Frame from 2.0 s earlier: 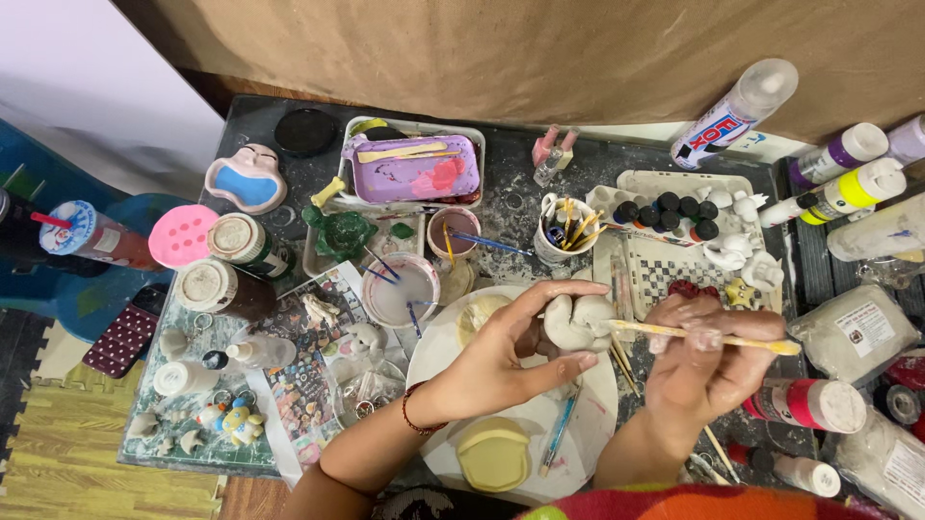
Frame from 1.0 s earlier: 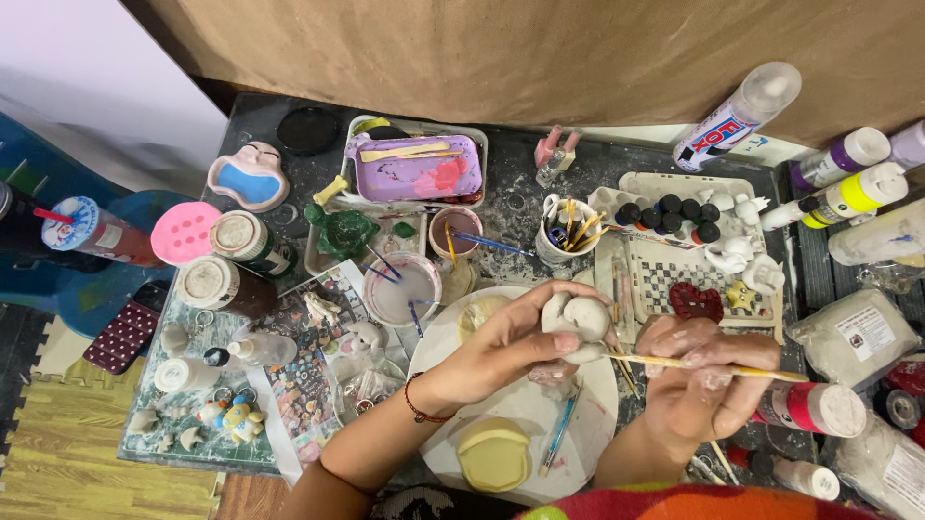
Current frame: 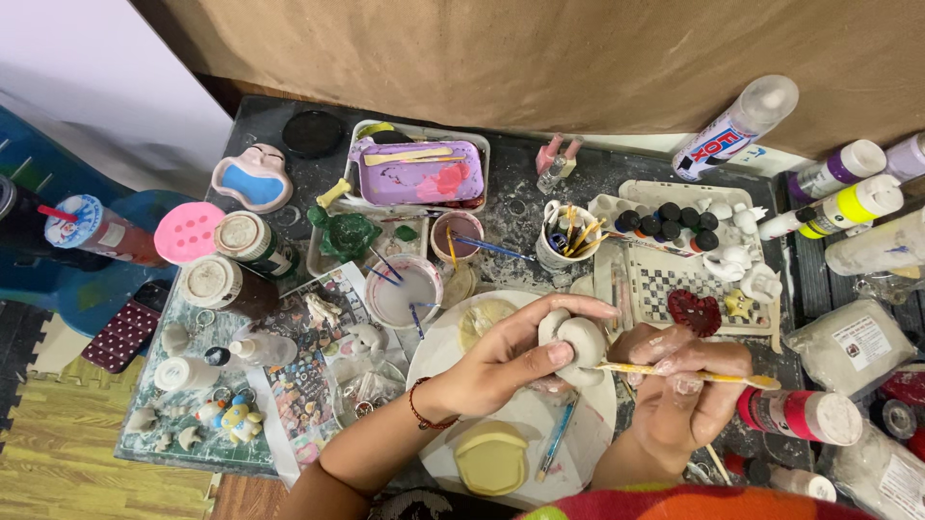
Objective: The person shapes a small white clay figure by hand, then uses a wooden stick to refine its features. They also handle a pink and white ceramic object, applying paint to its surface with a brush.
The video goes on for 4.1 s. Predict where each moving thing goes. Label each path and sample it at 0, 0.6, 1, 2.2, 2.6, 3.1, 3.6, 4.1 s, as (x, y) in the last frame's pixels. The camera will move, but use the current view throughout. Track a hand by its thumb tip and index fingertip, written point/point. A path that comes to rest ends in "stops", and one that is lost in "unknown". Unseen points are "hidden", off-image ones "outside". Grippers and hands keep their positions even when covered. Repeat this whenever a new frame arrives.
small white clay figure: (572, 344) (539, 346) (530, 352) (542, 375) (544, 385) (531, 304) (525, 312) (524, 318)
wooden sculpting stick: (682, 374) (685, 373) (618, 367) (607, 353) (637, 341) (584, 341) (575, 361) (617, 388)
left hand: (567, 349)/(606, 312) (530, 305)/(597, 302) (528, 302)/(562, 338) (558, 314)/(581, 377) (565, 326)/(573, 402) (491, 273)/(562, 261) (482, 288)/(535, 270) (477, 314)/(520, 241)
right hand: (687, 373)/(682, 360) (690, 377)/(690, 365) (605, 361)/(622, 363) (604, 355)/(616, 350) (640, 337)/(648, 335) (519, 377)/(560, 386) (524, 362)/(534, 371) (535, 356)/(560, 382)

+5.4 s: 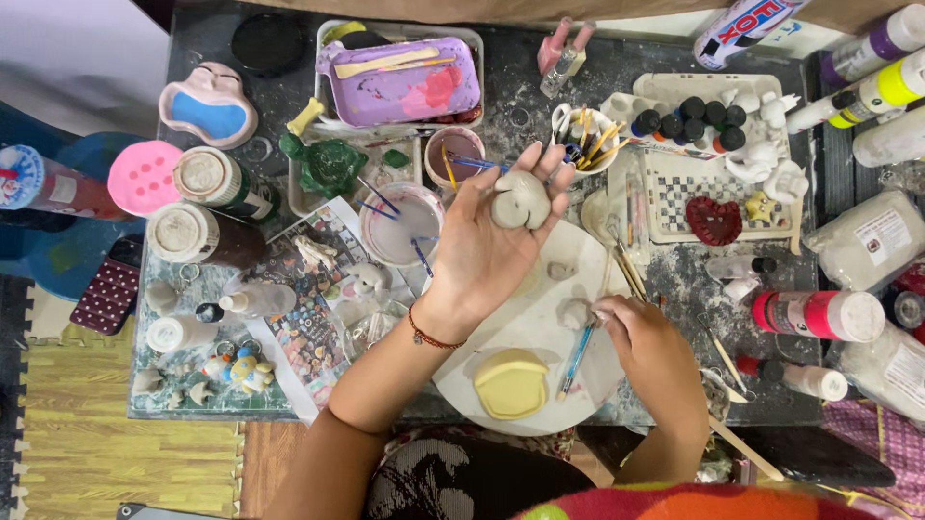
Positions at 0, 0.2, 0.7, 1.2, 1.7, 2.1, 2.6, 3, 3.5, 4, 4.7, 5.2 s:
small white clay figure: (519, 201) (510, 199) (506, 192) (510, 197) (546, 258) (545, 251) (526, 249) (534, 221) (515, 260) (519, 239) (511, 235) (531, 234)
round clay-stained yellow sponge: hidden hidden (541, 277) (588, 278) (609, 279) (622, 291) (588, 261) (548, 284) (588, 287) (589, 320) (567, 271) (556, 294)
left hand: (490, 168)/(537, 144) (486, 172)/(530, 140) (478, 163)/(538, 127) (480, 168)/(544, 137) (541, 223)/(614, 193) (526, 223)/(601, 179) (500, 209)/(586, 170) (500, 208)/(579, 168) (491, 219)/(560, 193) (492, 203)/(530, 202) (478, 208)/(538, 218) (473, 221)/(545, 223)
right hand: (607, 320)/(603, 308) (576, 293)/(596, 286) (518, 285)/(544, 255) (593, 282)/(590, 257) (561, 302)/(583, 280) (577, 306)/(593, 286) (545, 299)/(580, 262) (523, 287)/(539, 259) (543, 305)/(562, 281) (542, 343)/(559, 304) (522, 288)/(551, 259) (534, 322)/(537, 289)

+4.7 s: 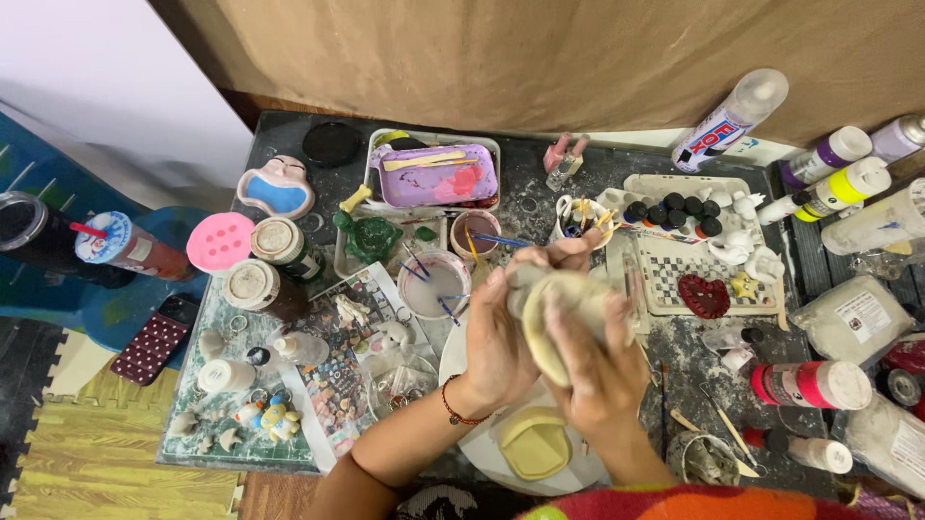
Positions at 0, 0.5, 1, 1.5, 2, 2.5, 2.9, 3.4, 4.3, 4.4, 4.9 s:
small white clay figure: (526, 285) (542, 284) (544, 292) (558, 285) (539, 282) (539, 295) (545, 291) (545, 284) (540, 291) (540, 293) (547, 297)
round clay-stained yellow sponge: (571, 322) (563, 341) (556, 364) (593, 339) (577, 319) (597, 310) (638, 343) (600, 333) (594, 356) (626, 348) (616, 340)
left hand: (501, 264)/(547, 272) (497, 273)/(553, 276) (495, 275)/(554, 274) (522, 280)/(570, 274) (513, 282)/(562, 273) (541, 292)/(572, 233) (534, 283)/(558, 215) (538, 291)/(556, 227) (515, 279)/(546, 233) (513, 279)/(551, 233) (508, 277)/(572, 225)
right hand: (534, 338)/(558, 309) (544, 368)/(547, 335) (552, 388)/(556, 347) (571, 359)/(585, 325) (566, 353)/(579, 316) (585, 346)/(596, 300) (604, 380)/(628, 328) (571, 363)/(578, 322) (585, 373)/(582, 342) (600, 369)/(602, 338) (588, 369)/(597, 327)

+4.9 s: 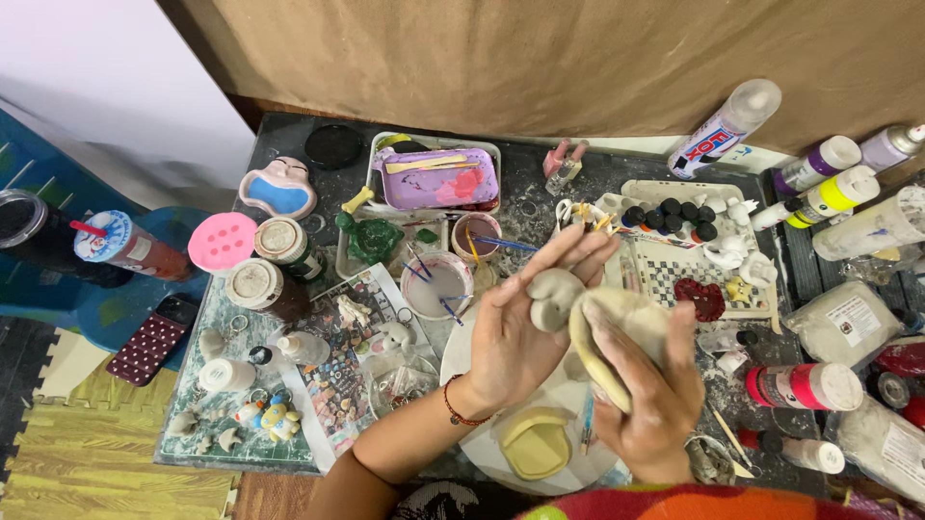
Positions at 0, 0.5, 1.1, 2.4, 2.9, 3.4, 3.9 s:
small white clay figure: (554, 298) (561, 298) (544, 296) (549, 301) (561, 322) (567, 320) (565, 308)
round clay-stained yellow sponge: (622, 341) (635, 334) (622, 336) (674, 343) (638, 361) (574, 381) (584, 367)
left hand: (515, 277)/(579, 228) (531, 282)/(580, 232) (521, 286)/(559, 223) (567, 312)/(571, 210) (585, 356)/(594, 224) (593, 358)/(561, 235) (599, 337)/(542, 241)
right hand: (593, 370)/(602, 328) (602, 355)/(615, 320) (583, 361)/(597, 328) (668, 398)/(674, 332) (652, 408)/(643, 349) (563, 421)/(567, 371) (582, 408)/(590, 359)

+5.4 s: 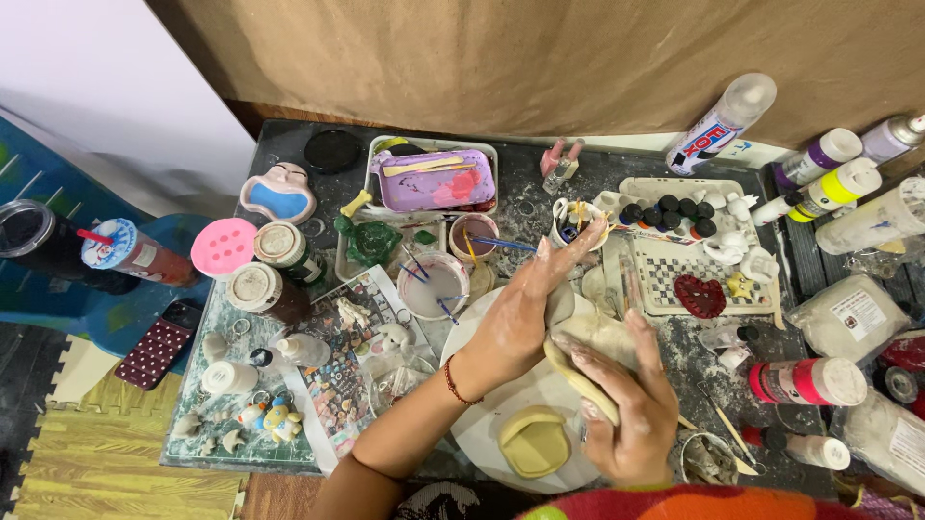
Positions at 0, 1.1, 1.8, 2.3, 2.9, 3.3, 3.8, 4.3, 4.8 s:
small white clay figure: (561, 306) (597, 312) (609, 322) (576, 320) (558, 304) (544, 299) (538, 299) (525, 296) (530, 296)
round clay-stained yellow sponge: (593, 361) (660, 322) (682, 305) (638, 319) (622, 341) (603, 339) (594, 325) (568, 323) (582, 355)
left hand: (572, 289)/(547, 244) (581, 305)/(605, 276) (588, 301)/(574, 225) (543, 270)/(621, 254) (516, 257)/(596, 234) (500, 254)/(581, 233) (494, 259)/(573, 235) (490, 266)/(574, 235) (485, 261)/(553, 221)
right hand: (592, 390)/(590, 357) (669, 344)/(680, 301) (632, 331)/(725, 293) (607, 340)/(636, 307) (593, 356)/(600, 334) (576, 352)/(583, 326) (576, 351)/(585, 309) (550, 341)/(550, 312) (559, 367)/(563, 332)

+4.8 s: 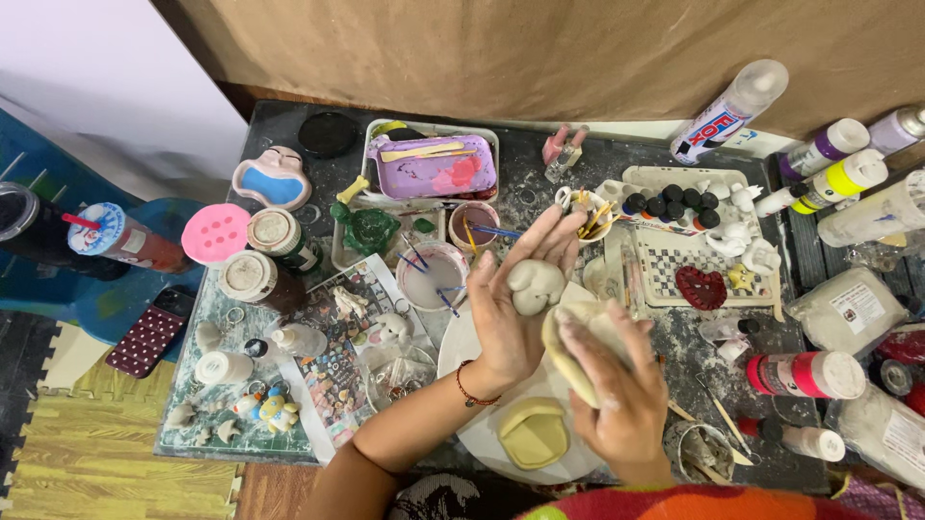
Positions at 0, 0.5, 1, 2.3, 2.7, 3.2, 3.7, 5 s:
small white clay figure: (535, 286) (534, 281) (532, 278) (529, 283) (550, 282) (541, 274) (553, 279) (564, 304)
round clay-stained yellow sponge: (587, 347) (566, 324) (589, 345) (581, 371) (585, 347) (547, 358) (544, 365) hidden
left hand: (489, 249)/(560, 209) (499, 260)/(565, 211) (476, 240)/(546, 189) (468, 257)/(526, 178) (506, 242)/(564, 197) (515, 234)/(561, 208) (519, 231)/(584, 198) (516, 258)/(593, 230)
right hand: (563, 358)/(568, 324) (537, 344)/(551, 309) (566, 362)/(576, 321) (572, 393)/(578, 352) (571, 373)/(579, 334) (544, 359)/(558, 328) (577, 337)/(582, 325) (604, 350)/(609, 351)

